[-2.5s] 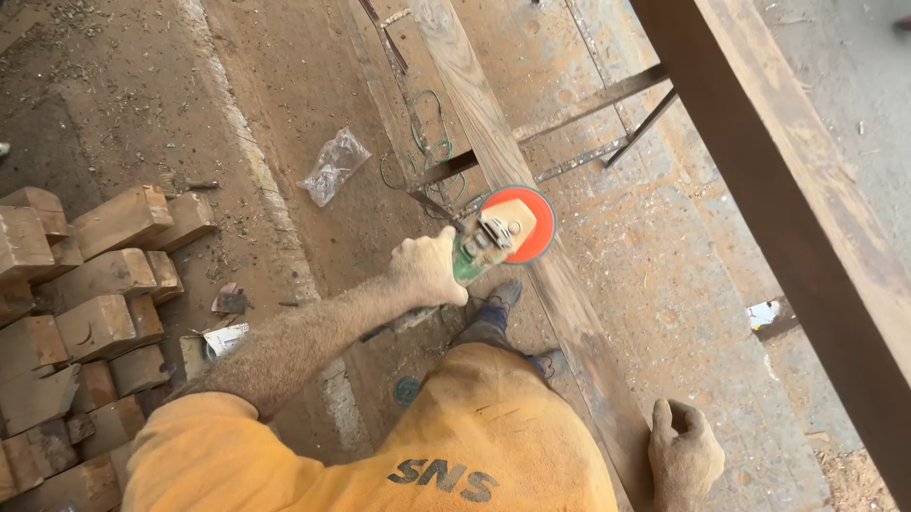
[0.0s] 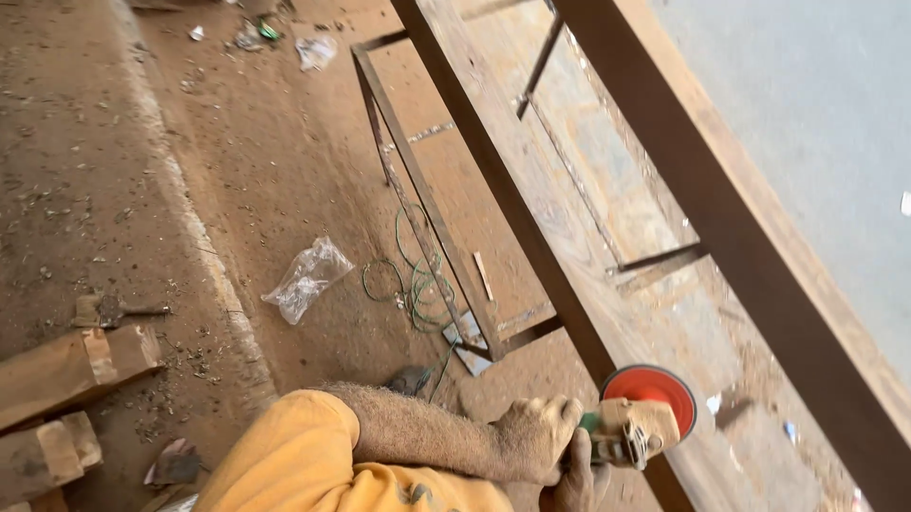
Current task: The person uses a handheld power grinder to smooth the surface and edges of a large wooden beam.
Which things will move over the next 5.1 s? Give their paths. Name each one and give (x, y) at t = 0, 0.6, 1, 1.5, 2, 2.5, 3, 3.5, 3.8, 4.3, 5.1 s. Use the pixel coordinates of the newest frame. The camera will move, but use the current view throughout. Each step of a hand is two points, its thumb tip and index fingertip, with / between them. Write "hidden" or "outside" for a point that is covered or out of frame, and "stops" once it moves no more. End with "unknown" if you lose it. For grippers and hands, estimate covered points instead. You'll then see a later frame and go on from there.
angle grinder with orange disc: (626, 430) (613, 472) outside outside (498, 451) (480, 480) (477, 474) (475, 478) (485, 463) (507, 409) (517, 207)
left hand: (562, 460)/(568, 410) (507, 490)/(544, 430) (460, 437)/(468, 400) (454, 337)/(456, 313) (646, 319)/(657, 292) (673, 323)/(669, 315) (676, 324)/(670, 312) (710, 276)/(690, 272) (646, 256)/(629, 260) (441, 158)/(450, 154) (426, 13)/outside

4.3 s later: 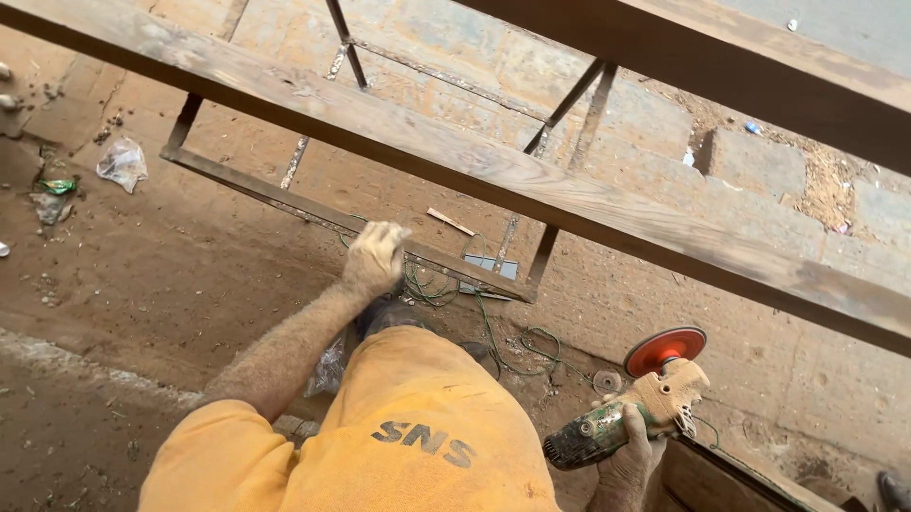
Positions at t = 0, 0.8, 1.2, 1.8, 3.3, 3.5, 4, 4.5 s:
angle grinder with orange disc: (643, 407) (508, 238) (517, 213) (514, 216) (683, 307) (614, 274) (867, 365) (848, 360)
left hand: (399, 243)/(404, 232) (266, 124)/(268, 57) (271, 126)/(270, 60) (279, 118)/(270, 60) (312, 129)/(310, 57) (441, 178)/(447, 115) (461, 143)/(440, 124) (445, 136)/(432, 120)
right hand: (628, 409)/(639, 393) (488, 258)/(519, 245) (494, 236)/(520, 226) (496, 238)/(521, 231) (658, 303)/(677, 317) (583, 285)/(613, 286) (846, 356)/(850, 370) (824, 359)/(833, 369)

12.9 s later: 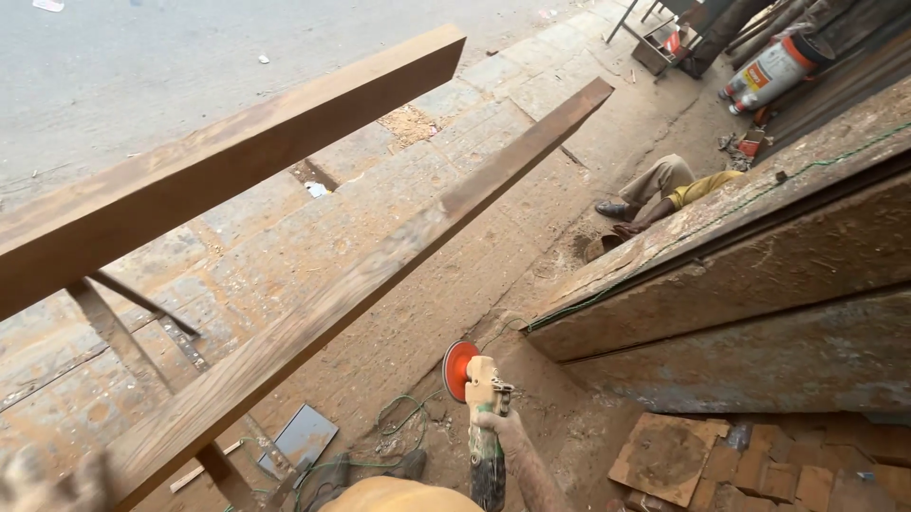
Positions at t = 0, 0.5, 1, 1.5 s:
angle grinder with orange disc: (483, 405) (533, 414) (556, 331) (584, 203)
right hand: (480, 417)/(479, 412) (529, 417)/(526, 408) (560, 322)/(548, 316) (576, 210)/(583, 210)

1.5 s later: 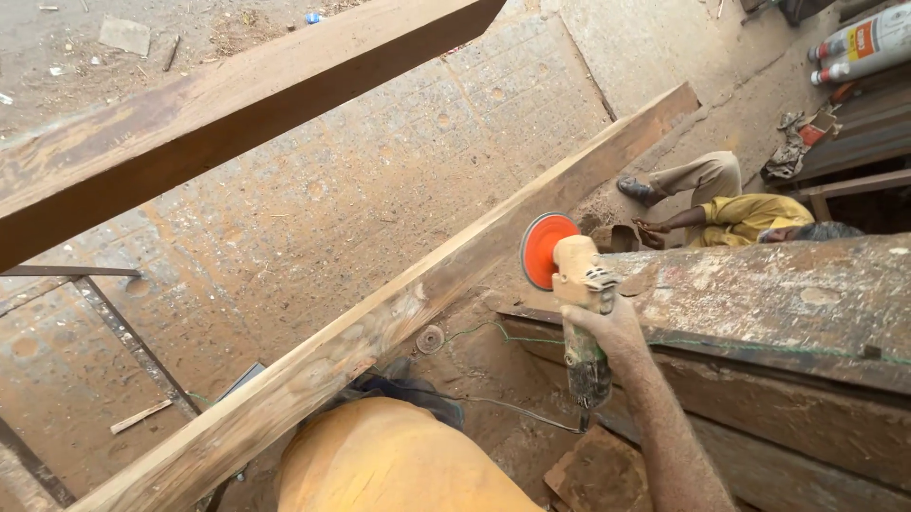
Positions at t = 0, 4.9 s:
angle grinder with orange disc: (579, 299) (661, 147)
right hand: (565, 313)/(577, 300) (648, 159)/(655, 160)

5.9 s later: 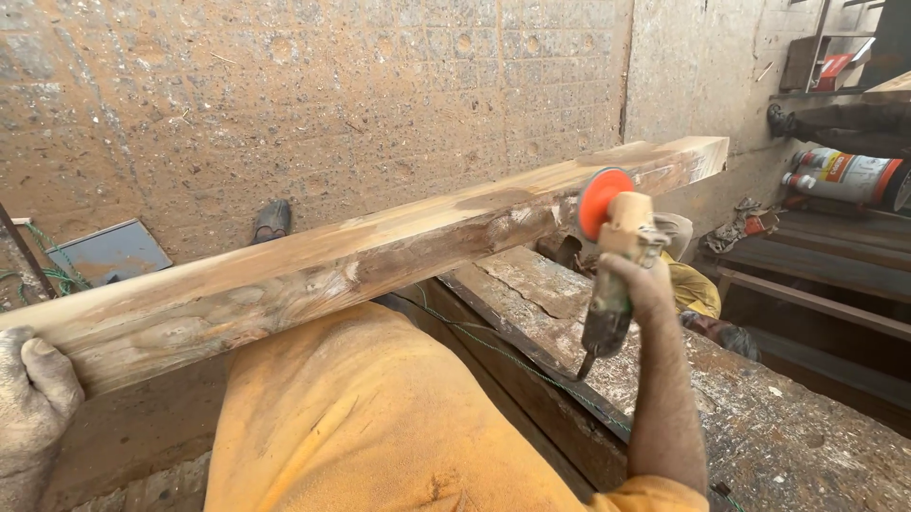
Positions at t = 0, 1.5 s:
angle grinder with orange disc: (621, 256) (547, 306)
left hand: (42, 347)/(39, 343) (70, 359)/(60, 353)
right hand: (604, 263)/(616, 255) (536, 329)/(556, 309)

